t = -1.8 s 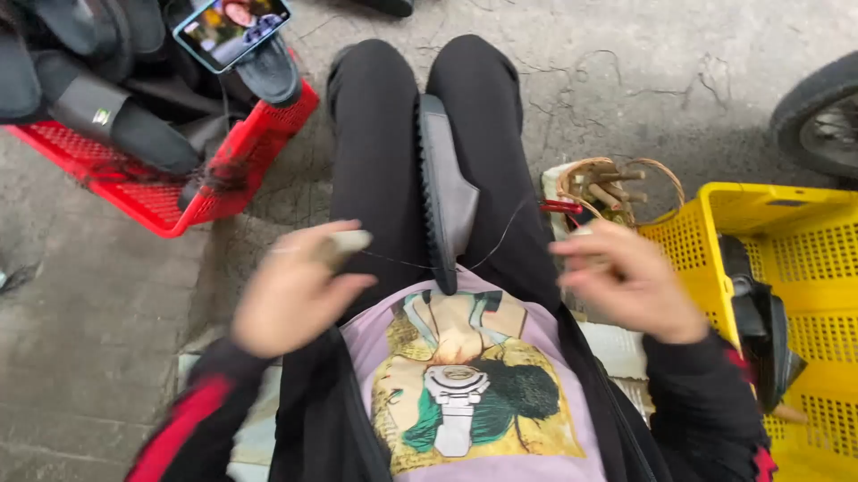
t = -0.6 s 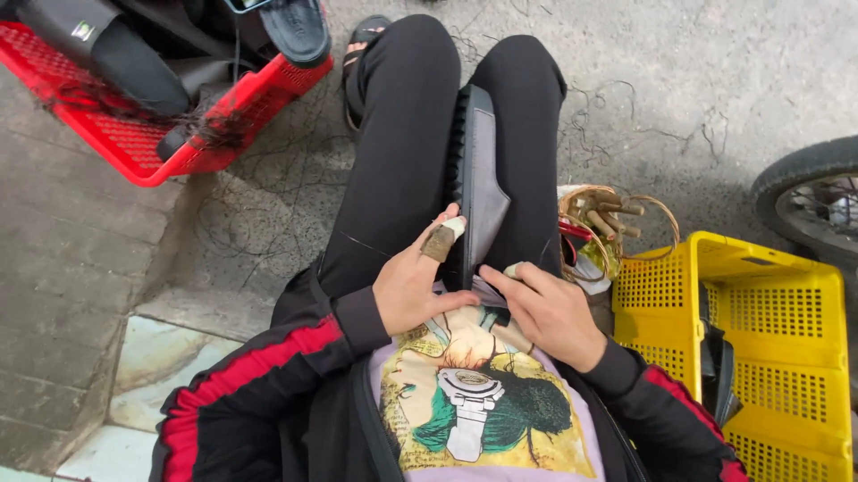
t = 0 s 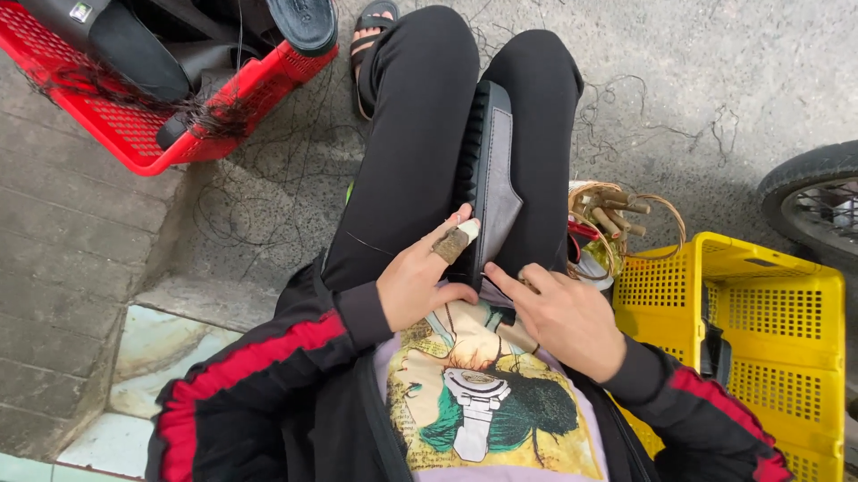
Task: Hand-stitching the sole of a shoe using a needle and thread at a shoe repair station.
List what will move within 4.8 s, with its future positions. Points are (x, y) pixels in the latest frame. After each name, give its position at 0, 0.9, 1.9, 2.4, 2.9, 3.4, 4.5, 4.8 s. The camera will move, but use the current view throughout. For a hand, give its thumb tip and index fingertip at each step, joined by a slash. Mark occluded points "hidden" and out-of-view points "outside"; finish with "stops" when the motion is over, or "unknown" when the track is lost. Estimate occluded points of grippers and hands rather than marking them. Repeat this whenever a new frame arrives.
grey slide sandal with black sole: (489, 185) (487, 187) (492, 186) (515, 195) (483, 192) (497, 171) (486, 182) (483, 190)
wooden-handled stitching awl: (524, 281) (505, 283) (544, 296) (558, 305) (553, 304) (548, 304) (497, 279) (506, 288)
black stitching thread: (371, 246) (462, 276) (511, 286) (504, 293) (524, 270) (483, 249) (467, 278) (464, 286)
left hand: (485, 293)/(478, 221) (463, 286)/(464, 253) (508, 300)/(497, 291) (506, 327)/(497, 319) (465, 299)/(435, 288) (480, 177)/(480, 221) (483, 291)/(449, 259) (461, 285)/(466, 262)
right hand: (520, 294)/(491, 272) (508, 288)/(495, 272) (519, 298)/(515, 293) (526, 312)/(517, 286) (723, 266)/(693, 255) (527, 299)/(504, 290) (494, 291)/(492, 281) (489, 292)/(495, 276)

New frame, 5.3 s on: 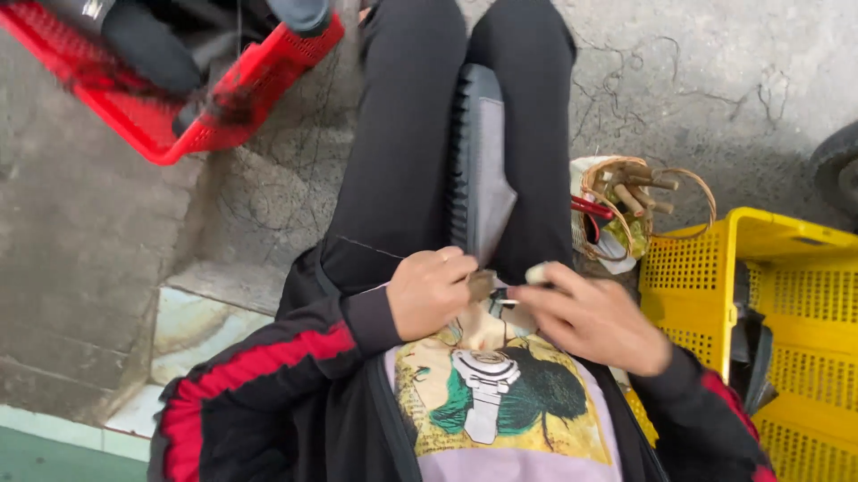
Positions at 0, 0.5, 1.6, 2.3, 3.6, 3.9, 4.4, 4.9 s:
wooden-handled stitching awl: (520, 303) hidden (513, 248) (490, 249) (518, 249) (520, 238) (491, 238) (489, 239)
black stitching thread: (496, 292) (532, 253) (355, 177) (451, 240) (449, 179) (436, 200) (518, 191) (458, 235)
left hand: (483, 286)/(482, 278) (470, 297)/(448, 265) (468, 260)/(451, 202) (450, 251)/(448, 228) (438, 95)/(447, 163) (401, 152)/(396, 103) (477, 241)/(461, 194) (458, 248)/(452, 221)
right hand: (541, 308)/(518, 291) (779, 235)/(762, 230) (516, 262)/(481, 242) (486, 263)/(484, 241) (497, 256)/(486, 251) (525, 246)/(490, 225) (501, 252)/(486, 233) (486, 253)/(479, 228)

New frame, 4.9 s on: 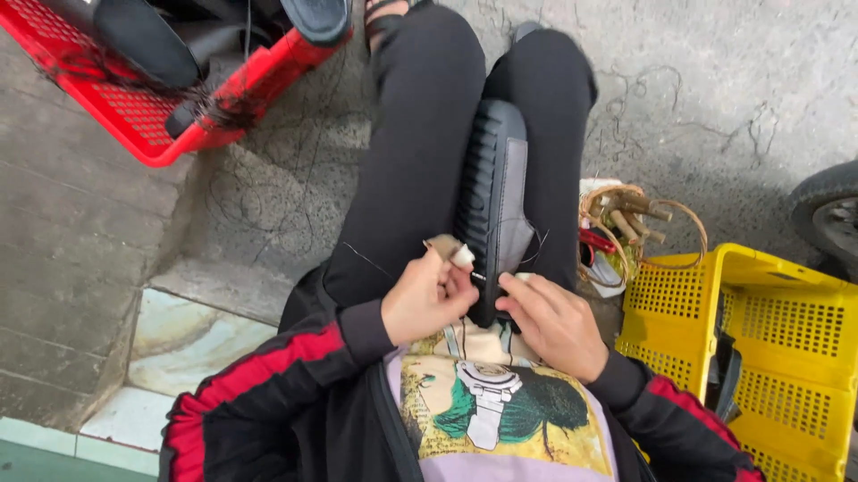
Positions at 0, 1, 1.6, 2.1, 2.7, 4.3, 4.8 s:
wooden-handled stitching awl: (507, 285) (530, 297) (524, 294) (544, 292) (537, 275) (524, 291) (532, 299)
black stitching thread: (473, 276) (534, 254) (537, 250) (523, 277) (450, 229) (499, 289) (541, 267)
left hand: (473, 288)/(467, 261) (503, 318)/(479, 317) (501, 314)/(474, 320) (483, 290)/(450, 283) (409, 144)/(402, 128) (491, 300)/(489, 305) (483, 302)/(457, 264)
right hand: (502, 298)/(498, 274) (539, 307)/(535, 293) (533, 305)/(525, 306) (558, 309)/(543, 263) (546, 283)/(512, 263) (540, 304)/(529, 289) (677, 281)/(661, 248)

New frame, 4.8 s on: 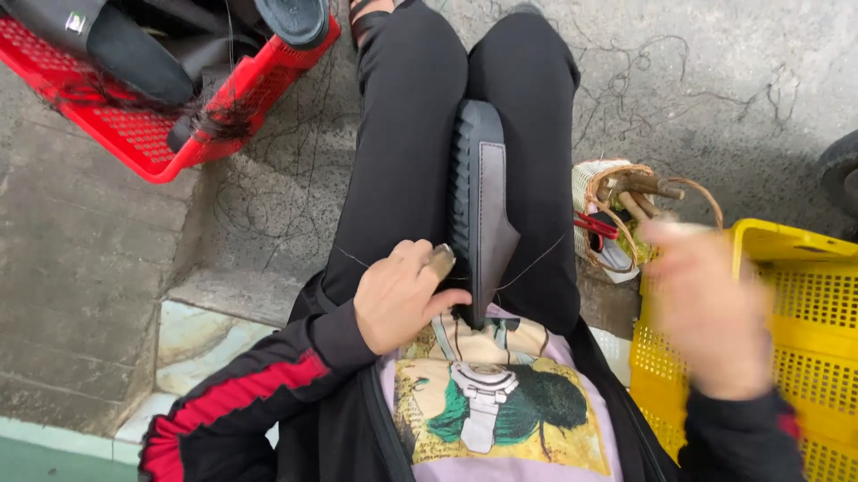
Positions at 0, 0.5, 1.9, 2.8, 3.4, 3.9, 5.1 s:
wooden-handled stitching awl: (522, 297) (532, 305) (524, 275) (516, 271) (557, 278) (552, 310) (532, 267)
black stitching thread: (532, 262) (458, 253) (466, 277) (472, 273) (509, 276) (483, 287) (363, 200)
left hand: (472, 302)/(444, 266) (431, 129)/(451, 175) (468, 292)/(463, 261) (467, 286)/(461, 253) (472, 306)/(465, 309) (466, 256)/(474, 280) (481, 283)/(466, 210)
right hand: (677, 268)/(657, 235) (505, 296)/(498, 279) (516, 286)/(493, 264) (507, 290)/(486, 264) (574, 288)/(565, 283) (528, 307)/(513, 296) (529, 278)/(494, 259)

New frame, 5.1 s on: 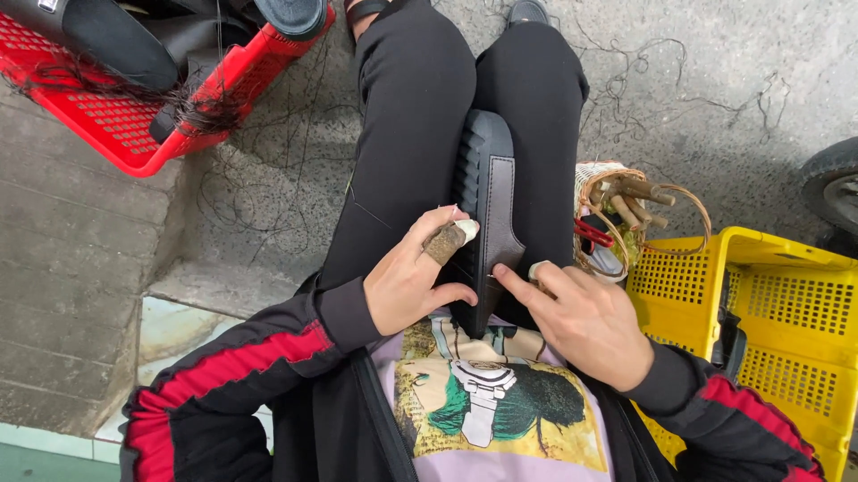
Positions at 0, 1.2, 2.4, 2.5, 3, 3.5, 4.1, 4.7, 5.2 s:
wooden-handled stitching awl: (536, 281) (539, 294) (558, 322) (562, 318) (537, 271) (506, 263) (565, 282) (740, 262) (549, 281)
black stitching thread: (366, 208) hidden (487, 302) (488, 293) (371, 195) (425, 233) (475, 269) (546, 257) (466, 215)
left hand: (484, 296)/(473, 222) (477, 297)/(469, 277) (479, 278)/(486, 301) (480, 228)/(493, 265) (458, 243)/(453, 166) (486, 294)/(472, 213) (481, 278)/(479, 248) (496, 309)/(470, 266) (466, 139)/(473, 191)
right hand: (532, 292)/(498, 271) (540, 305)/(509, 268) (528, 319)/(518, 302) (529, 307)/(517, 298) (541, 282)/(503, 263) (511, 274)/(496, 257) (562, 298)/(523, 271) (769, 264)/(769, 223) (521, 279)/(510, 273)

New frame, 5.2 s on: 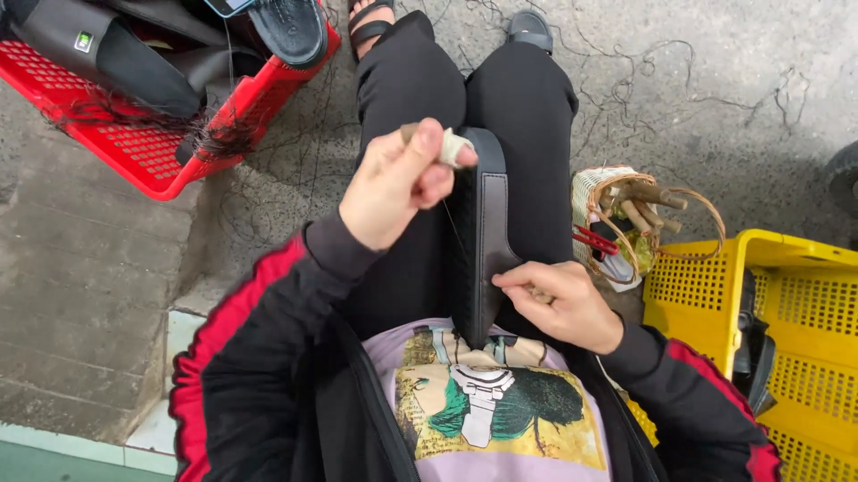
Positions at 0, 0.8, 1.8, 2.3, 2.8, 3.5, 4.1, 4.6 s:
wooden-handled stitching awl: (536, 292) (532, 273) (529, 275) (522, 279) (518, 284) (555, 306) (540, 264) (495, 261)
black stitching thread: (454, 230) (371, 204) (456, 270) (487, 280) (486, 284) (477, 264) (369, 193) (463, 272)
left hand: (443, 161)/(454, 209) (481, 296)/(464, 204) (465, 280)/(454, 250) (487, 295)/(469, 299) (492, 309)/(477, 312) (459, 182)/(481, 222) (476, 280)/(457, 204) (460, 305)/(452, 292)
right hand: (510, 290)/(498, 285) (535, 282)/(495, 264) (519, 284)/(487, 260) (538, 289)/(523, 278) (530, 289)/(519, 289) (525, 291)/(510, 288) (538, 272)/(501, 253) (497, 271)/(493, 253)

